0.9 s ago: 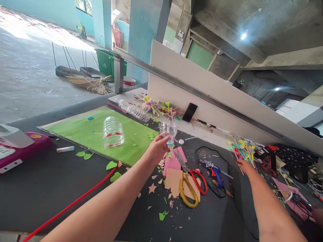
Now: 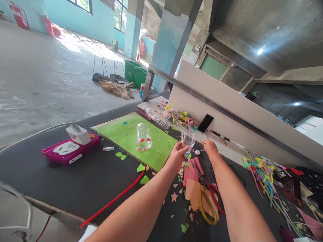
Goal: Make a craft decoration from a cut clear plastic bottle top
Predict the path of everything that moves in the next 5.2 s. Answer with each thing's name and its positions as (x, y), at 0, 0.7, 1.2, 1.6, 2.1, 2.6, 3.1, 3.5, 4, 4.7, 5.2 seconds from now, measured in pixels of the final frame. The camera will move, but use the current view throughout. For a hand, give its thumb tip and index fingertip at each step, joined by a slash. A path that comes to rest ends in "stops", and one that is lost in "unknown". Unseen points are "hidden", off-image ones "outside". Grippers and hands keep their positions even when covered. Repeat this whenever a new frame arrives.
cut clear plastic bottle top: (188, 141) (188, 142) (188, 141) (193, 144) (213, 163) (212, 163) (215, 168) (192, 147) (192, 146) (201, 153) (233, 177)
thin pale wire: hidden hidden hidden (209, 122) (224, 212) (224, 201) (232, 210) (249, 217) (239, 210) (259, 223) (221, 218)
left hand: (190, 146)/(186, 143) (190, 147)/(186, 143) (190, 147)/(186, 143) (195, 151)/(191, 142) (212, 174)/(210, 155) (211, 173)/(208, 158) (211, 186)/(212, 160) (187, 155)/(190, 139) (197, 156)/(193, 145) (201, 161)/(201, 154) (223, 184)/(220, 176)

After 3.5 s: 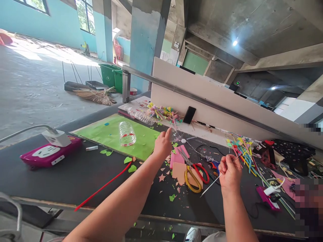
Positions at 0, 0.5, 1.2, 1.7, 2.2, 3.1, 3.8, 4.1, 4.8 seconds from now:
cut clear plastic bottle top: (174, 136) (174, 134) (181, 137) (205, 149) (201, 147) (201, 149) (205, 150) (204, 152) (202, 152)
thin pale wire: (220, 176) (214, 175) (224, 176) (197, 181) (207, 173) (203, 182) (205, 184) (202, 185) (201, 185)
left hand: (171, 144)/(172, 129) (178, 141)/(175, 134) (180, 143)/(181, 139) (197, 155)/(196, 152) (196, 155)/(196, 153) (197, 153)/(193, 154) (199, 159)/(196, 160) (196, 156)/(194, 157) (192, 150)/(198, 145)
right hand: (226, 156)/(228, 158) (222, 153)/(224, 155) (231, 157)/(231, 152) (199, 157)/(200, 156) (203, 158)/(205, 159) (204, 159)/(204, 159) (209, 158)/(205, 159) (208, 159)/(205, 158) (204, 160)/(204, 159)

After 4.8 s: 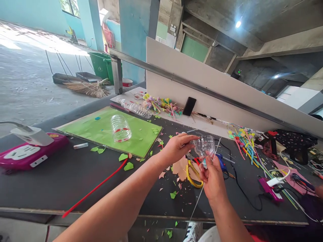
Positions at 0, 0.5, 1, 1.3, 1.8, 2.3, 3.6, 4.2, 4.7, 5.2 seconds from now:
cut clear plastic bottle top: (205, 147) (205, 148) (206, 148) (204, 147) (205, 146) (206, 146) (205, 148) (207, 148) (216, 153) (209, 154)
thin pale wire: (204, 183) (204, 184) (204, 185) (203, 185) (205, 180) (210, 174) (206, 183) (206, 183) (213, 187) (212, 189)
left hand: (194, 145)/(200, 139) (194, 145)/(195, 146) (194, 150)/(195, 149) (199, 154)/(197, 152) (198, 150)/(196, 149) (191, 151)/(193, 153) (196, 153)/(192, 152) (197, 155)/(194, 154) (198, 160)/(201, 160) (198, 144)/(198, 145)
right hand: (207, 155)/(206, 153) (208, 155)/(207, 154) (209, 155)/(207, 154) (208, 155)/(206, 153) (208, 155)/(208, 153) (209, 155)/(210, 152) (212, 155)/(204, 150) (214, 156)/(203, 152) (225, 162)/(206, 156) (219, 171)/(204, 159)

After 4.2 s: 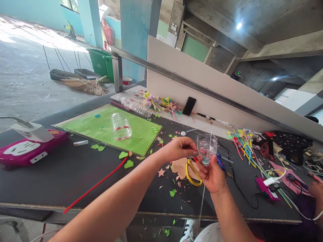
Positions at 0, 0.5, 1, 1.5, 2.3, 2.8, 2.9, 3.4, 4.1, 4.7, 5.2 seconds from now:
cut clear plastic bottle top: (206, 147) (215, 152) (209, 153) (205, 152) (204, 151) (201, 149) (201, 151) (199, 152) (203, 153) (196, 151) (165, 92)
thin pale wire: (205, 182) (212, 185) (211, 187) (210, 182) (209, 183) (206, 177) (205, 178) (202, 178) (203, 180) (202, 178) hidden
left hand: (197, 154)/(194, 153) (198, 159)/(201, 159) (199, 143)/(199, 144) (199, 140)/(201, 144) (200, 144)/(201, 145) (205, 144)/(204, 148) (203, 142)/(203, 147) (196, 141)/(201, 147) (200, 169)/(200, 135) (201, 165)/(201, 143) (182, 100)/(172, 90)
right hand: (213, 155)/(203, 151) (224, 161)/(205, 155) (219, 170)/(204, 157) (213, 166)/(203, 155) (211, 164)/(203, 154) (209, 161)/(204, 151) (209, 161)/(203, 150) (206, 161)/(200, 151) (208, 163)/(200, 150) (201, 159)/(196, 155) (195, 161)/(194, 155)

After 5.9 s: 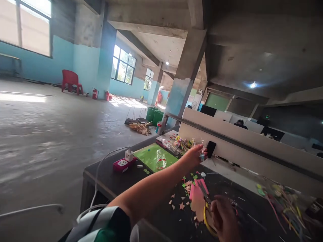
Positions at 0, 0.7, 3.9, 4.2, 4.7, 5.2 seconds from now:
cut clear plastic bottle top: (199, 148) (202, 170) (212, 186) (211, 186) (209, 186) (212, 211)
thin pale wire: hidden hidden (209, 208) (203, 209) (201, 215) (231, 195)
left hand: (203, 146)/(202, 147) (204, 169)/(205, 168) (214, 201)/(207, 170) (213, 198)/(207, 171) (210, 195)/(208, 174) (207, 214)/(213, 207)
right hand: (217, 201)/(216, 198) (223, 185)/(223, 183) (204, 206)/(206, 224) (202, 202)/(201, 216) (248, 205)/(231, 203) (275, 207)/(283, 201)

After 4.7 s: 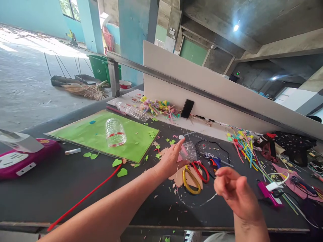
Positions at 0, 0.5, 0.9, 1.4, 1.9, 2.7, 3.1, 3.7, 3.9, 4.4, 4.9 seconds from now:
cut clear plastic bottle top: (187, 153) (192, 183) (190, 178) (194, 199) (188, 228) (197, 188) (191, 164) (195, 178) (195, 180) (196, 185) (194, 180)
thin pale wire: (179, 194) (213, 160) (209, 158) (196, 167) (185, 190) (201, 173) (202, 165) (204, 169) (205, 172) (205, 177) (203, 173)
left hand: (188, 161)/(185, 140) (185, 193)/(192, 176) (179, 178)/(195, 177) (183, 203)/(201, 194) (170, 234)/(194, 230) (186, 190)/(200, 174) (183, 162)/(194, 158) (188, 178)/(198, 170) (190, 181)/(200, 172) (192, 185)/(199, 177) (192, 180)/(198, 175)
right hand: (239, 177)/(217, 174) (256, 161)/(264, 155) (241, 158)/(240, 153) (212, 166)/(207, 160) (188, 183)/(181, 182) (203, 174)/(200, 172) (207, 167)/(202, 165) (209, 174)/(205, 174) (211, 175)/(208, 177) (211, 177)/(209, 180) (209, 176)/(207, 181)

